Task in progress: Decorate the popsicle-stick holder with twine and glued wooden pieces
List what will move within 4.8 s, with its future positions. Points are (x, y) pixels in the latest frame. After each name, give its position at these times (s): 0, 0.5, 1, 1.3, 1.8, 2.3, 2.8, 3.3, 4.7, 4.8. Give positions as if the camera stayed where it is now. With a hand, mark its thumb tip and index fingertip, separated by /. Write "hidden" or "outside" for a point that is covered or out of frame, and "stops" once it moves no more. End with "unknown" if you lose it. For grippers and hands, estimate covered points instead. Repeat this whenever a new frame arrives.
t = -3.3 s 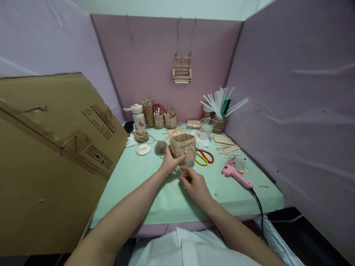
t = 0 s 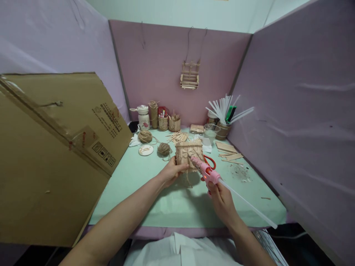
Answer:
popsicle-stick holder: (189, 155) (189, 155) (189, 156) (188, 155) (186, 154) (183, 151) (180, 149) (183, 151) stops
pink hot glue gun: (208, 173) (207, 172) (207, 173) (207, 173) (215, 174) (244, 181) (245, 184) stops
strand of jute twine: (189, 180) (189, 180) (189, 180) (189, 180) (189, 180) (189, 180) (185, 164) (190, 160) (187, 159) (186, 159)
left hand: (191, 164)/(186, 156) (191, 165)/(185, 156) (191, 164)/(185, 156) (190, 164)/(185, 156) (189, 164)/(181, 153) (186, 158)/(180, 150) (185, 156)/(177, 149) (187, 157)/(180, 150) stops

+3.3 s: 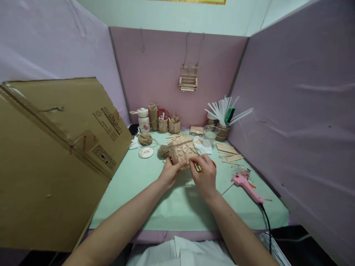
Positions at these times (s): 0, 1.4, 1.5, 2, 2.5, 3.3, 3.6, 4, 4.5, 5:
popsicle-stick holder: (183, 153) (183, 153) (183, 153) (184, 154) (185, 154) (186, 154) (186, 154) (185, 154) (186, 153) (192, 154)
strand of jute twine: (190, 163) (186, 161) (186, 161) (185, 161) (186, 161) (188, 161) (189, 161) (191, 161) (188, 181) (185, 163)
right hand: (191, 160)/(189, 161) (189, 164)/(185, 161) (190, 164)/(186, 161) (189, 165)/(184, 159) (189, 164)/(185, 158) (190, 164)/(186, 158) (192, 164)/(187, 160) (195, 164)/(191, 158) (182, 169)/(201, 147) (186, 165)/(205, 147)

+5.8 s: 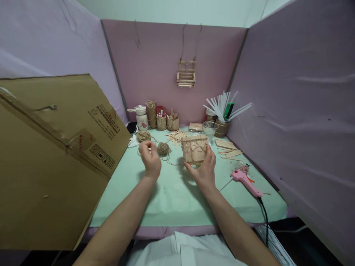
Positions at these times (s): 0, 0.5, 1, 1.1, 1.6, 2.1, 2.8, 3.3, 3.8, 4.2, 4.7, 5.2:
popsicle-stick holder: (195, 149) (193, 148) (182, 152) (181, 151) (173, 146) (173, 146) (175, 146) (177, 146) (180, 148) (182, 153) stops
strand of jute twine: (173, 164) (186, 177) (186, 177) (186, 177) (191, 162) (186, 162) (184, 160) (183, 160) (188, 166) (186, 169) (183, 171) (188, 173)
left hand: (151, 143)/(153, 146) (164, 147)/(153, 133) (184, 162)/(186, 147) (182, 159)/(183, 145) (178, 155)/(172, 138) (181, 156)/(171, 139) (183, 159)/(176, 143) (182, 159)/(174, 144) (187, 166)/(172, 140) (185, 168)/(177, 145) (173, 164)/(171, 158) (188, 179)/(189, 180)
right hand: (186, 161)/(208, 144) (190, 160)/(209, 144) (182, 167)/(198, 145) (180, 169)/(198, 145) (192, 162)/(193, 157) (188, 162)/(187, 166) (187, 158)/(185, 161) (186, 158)/(186, 162) (189, 165)/(190, 168) (188, 168)/(188, 170) (187, 172)/(187, 171) (189, 170)/(190, 172)

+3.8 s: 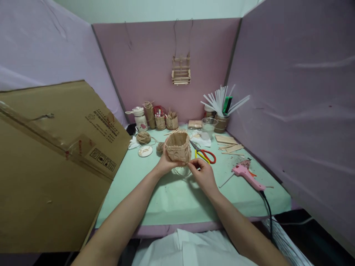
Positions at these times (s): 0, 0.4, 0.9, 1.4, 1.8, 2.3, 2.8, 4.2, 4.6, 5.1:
popsicle-stick holder: (178, 147) (180, 151) (181, 153) (181, 153) (181, 153) (181, 153) (180, 153) (186, 154) stops
strand of jute twine: (187, 164) (186, 168) (184, 169) (188, 171) (189, 173) (186, 172) (179, 174) (183, 177) (185, 172) (185, 171)
left hand: (186, 164)/(171, 139) (184, 166)/(176, 144) (173, 163)/(171, 157) (189, 177)/(189, 178) (187, 175)/(190, 177) (179, 176)/(183, 175) (175, 174)/(178, 176) (181, 180)/(182, 185) (180, 173)/(178, 173) (176, 170)/(177, 169)
right hand: (188, 163)/(189, 167) (187, 167)/(188, 168) (187, 170)/(187, 169) (188, 168)/(190, 170) (195, 171)/(189, 167) (192, 172)/(189, 173) (184, 156)/(182, 149) (187, 178)/(183, 175) (192, 173)/(192, 174) (191, 169)/(193, 171)

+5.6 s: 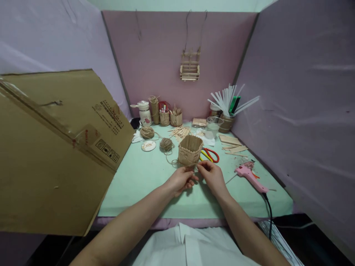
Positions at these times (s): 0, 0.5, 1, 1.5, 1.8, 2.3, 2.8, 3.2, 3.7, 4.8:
right hand: (196, 164)/(197, 167) (194, 165)/(197, 167) (196, 169)/(194, 171) (196, 167)/(197, 169) (197, 168)/(195, 171) stops

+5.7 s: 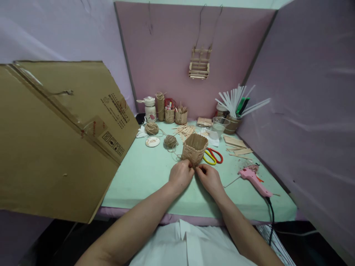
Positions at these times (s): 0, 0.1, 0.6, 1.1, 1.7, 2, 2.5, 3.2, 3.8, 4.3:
strand of jute twine: (195, 168) (195, 168) (194, 167) (194, 166) (196, 167) (196, 167) (196, 167) (194, 167) (196, 166) (200, 162)
left hand: (190, 168)/(191, 168) (189, 168)/(190, 168) (187, 166)/(189, 167) (191, 167)/(192, 169) (194, 169)/(196, 171) (193, 169)/(194, 168) (193, 168)/(193, 168) (192, 169)/(193, 168) (193, 165)/(183, 143) (198, 160)/(186, 142)
right hand: (197, 167)/(196, 172) (197, 167)/(196, 172) (197, 167)/(196, 171) (196, 166)/(195, 169) (198, 167)/(196, 170) (198, 167)/(195, 170) (198, 168)/(194, 170) (196, 166)/(195, 170) (198, 166)/(196, 168) (202, 162)/(199, 163)

